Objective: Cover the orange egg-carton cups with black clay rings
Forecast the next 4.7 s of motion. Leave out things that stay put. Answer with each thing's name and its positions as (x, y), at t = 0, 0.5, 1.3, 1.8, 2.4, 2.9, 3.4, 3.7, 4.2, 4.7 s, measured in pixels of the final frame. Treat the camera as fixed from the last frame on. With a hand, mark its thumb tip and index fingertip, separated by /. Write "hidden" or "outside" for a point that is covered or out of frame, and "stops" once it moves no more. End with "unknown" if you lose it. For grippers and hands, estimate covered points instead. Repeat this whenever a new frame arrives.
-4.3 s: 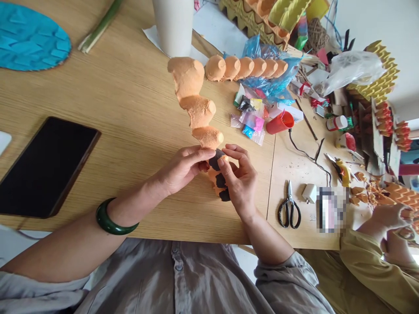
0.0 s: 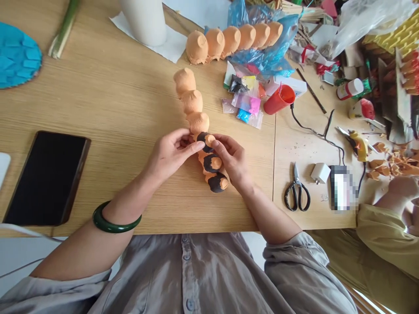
left hand: (209, 144)/(201, 141) (172, 108)/(202, 120) (214, 145)/(207, 152) (213, 143)/(204, 155) (202, 136)/(199, 143) (185, 141)/(189, 144) (205, 148)/(195, 154) (214, 149)/(207, 151) (222, 153)/(212, 158) (217, 148)/(211, 156)
right hand: (210, 138)/(209, 138) (216, 144)/(211, 135) (213, 147)/(208, 147) (209, 150)/(205, 147) (211, 146)/(210, 148) (213, 141)/(213, 142) (220, 137)/(216, 140) (224, 142)/(218, 142) (220, 148)/(215, 149) (216, 150)/(209, 147)

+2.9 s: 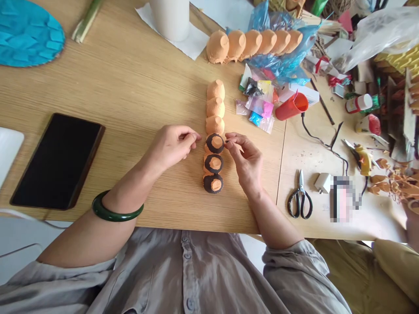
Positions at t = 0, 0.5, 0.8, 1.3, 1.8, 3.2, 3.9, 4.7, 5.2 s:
orange egg-carton strip with black clay rings: (215, 127) (217, 124) (217, 127) (218, 131) (215, 130) (220, 130) (227, 126) (228, 124) (228, 122)
left hand: (197, 139)/(201, 142) (219, 147)/(208, 152) (228, 149)/(219, 151) (235, 154)/(223, 158) (230, 148)/(223, 155) (231, 154)/(220, 161) (227, 153)/(215, 164) (233, 163)/(223, 159) (230, 152)/(222, 156)
right hand: (226, 141)/(225, 142) (234, 138)/(229, 141) (238, 143)/(233, 143) (232, 148)/(227, 150) (228, 151)/(221, 147) (227, 139)/(218, 136) (233, 134)/(223, 132) (233, 135)/(224, 132) (232, 139)/(225, 132)

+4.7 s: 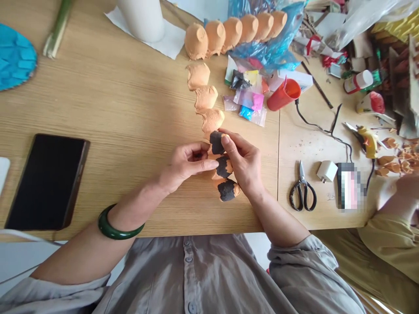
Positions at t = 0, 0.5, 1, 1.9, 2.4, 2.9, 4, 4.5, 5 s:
orange egg-carton strip with black clay rings: (212, 123) (212, 122) (210, 120) (207, 124) (210, 127) (202, 116) (191, 123) (195, 132) (200, 131)
left hand: (223, 163)/(215, 159) (219, 152)/(213, 157) (218, 151)/(213, 159) (211, 137)/(202, 159) (220, 156)/(207, 163) (219, 153)/(205, 157) (201, 142)/(191, 144) (202, 146)/(190, 149) (209, 142)/(199, 145)
right hand: (219, 134)/(213, 131) (219, 138)/(213, 131) (218, 144)/(213, 131) (216, 140)/(209, 134) (215, 137)/(209, 136) (215, 141)/(209, 133) (216, 140)/(210, 147) (204, 152)/(207, 160) (215, 135)/(216, 153)

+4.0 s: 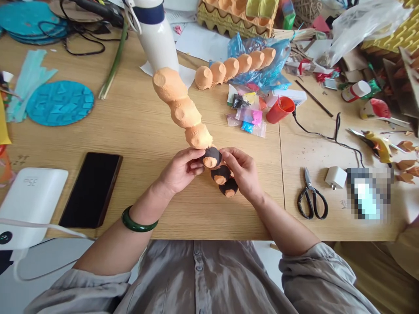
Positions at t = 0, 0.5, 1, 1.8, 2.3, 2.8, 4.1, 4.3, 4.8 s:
orange egg-carton strip with black clay rings: (199, 138) (202, 145) (207, 144) stops
left hand: (207, 152)/(199, 155) (208, 156)/(199, 160) (214, 152)/(206, 156) (177, 120)/(192, 137) (188, 123)/(218, 139) (219, 161)/(221, 154) (216, 160)/(218, 162) (218, 161)/(218, 161) (202, 146)/(195, 137)
right hand: (219, 150)/(215, 157) (210, 160)/(213, 168) (218, 146)/(220, 162) (223, 153)/(218, 150) (207, 168)/(204, 164) (215, 154)/(218, 164) (219, 148)/(221, 169) (217, 152)/(220, 167) (222, 146)/(222, 152)

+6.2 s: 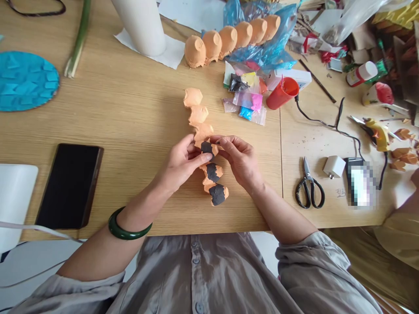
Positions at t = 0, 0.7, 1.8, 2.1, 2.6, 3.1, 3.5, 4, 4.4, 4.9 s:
orange egg-carton strip with black clay rings: (203, 133) (187, 118) (170, 134) (164, 131) (154, 118) (184, 95) (180, 99) (180, 100) (168, 112) (190, 92)
left hand: (218, 155)/(211, 142) (207, 138)/(193, 124) (214, 142)/(201, 142) (210, 141)/(193, 135) (197, 137)/(171, 127) (202, 135)/(200, 133) (210, 140)/(208, 144) (210, 142)/(212, 144) (211, 146)/(209, 143) (214, 142)/(214, 149)
right hand: (219, 135)/(214, 143) (215, 141)/(216, 150) (212, 150)/(208, 147) (212, 152)/(204, 144) (212, 152)/(217, 116) (207, 153)/(213, 130) (203, 156)/(210, 133) (204, 153)/(211, 132) (203, 158)/(206, 133) (205, 153)/(213, 130)

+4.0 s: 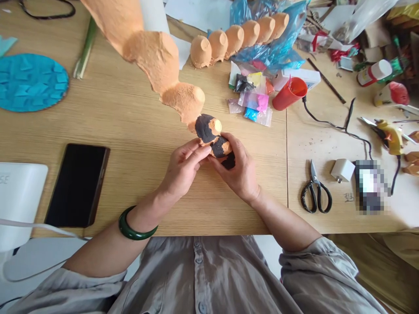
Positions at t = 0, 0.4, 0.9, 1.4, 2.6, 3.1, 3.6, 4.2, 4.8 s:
orange egg-carton strip with black clay rings: (186, 102) (173, 114) (196, 94) (199, 94) (191, 100) (179, 108) (196, 95) (202, 93) (191, 93)
right hand: (208, 155)/(215, 133) (207, 159)/(211, 135) (209, 155)/(218, 132) (209, 155)/(217, 133) (208, 157)/(216, 134) (209, 157)/(216, 133) (206, 157)/(216, 135) (206, 155)/(215, 137) (218, 148)/(213, 138)

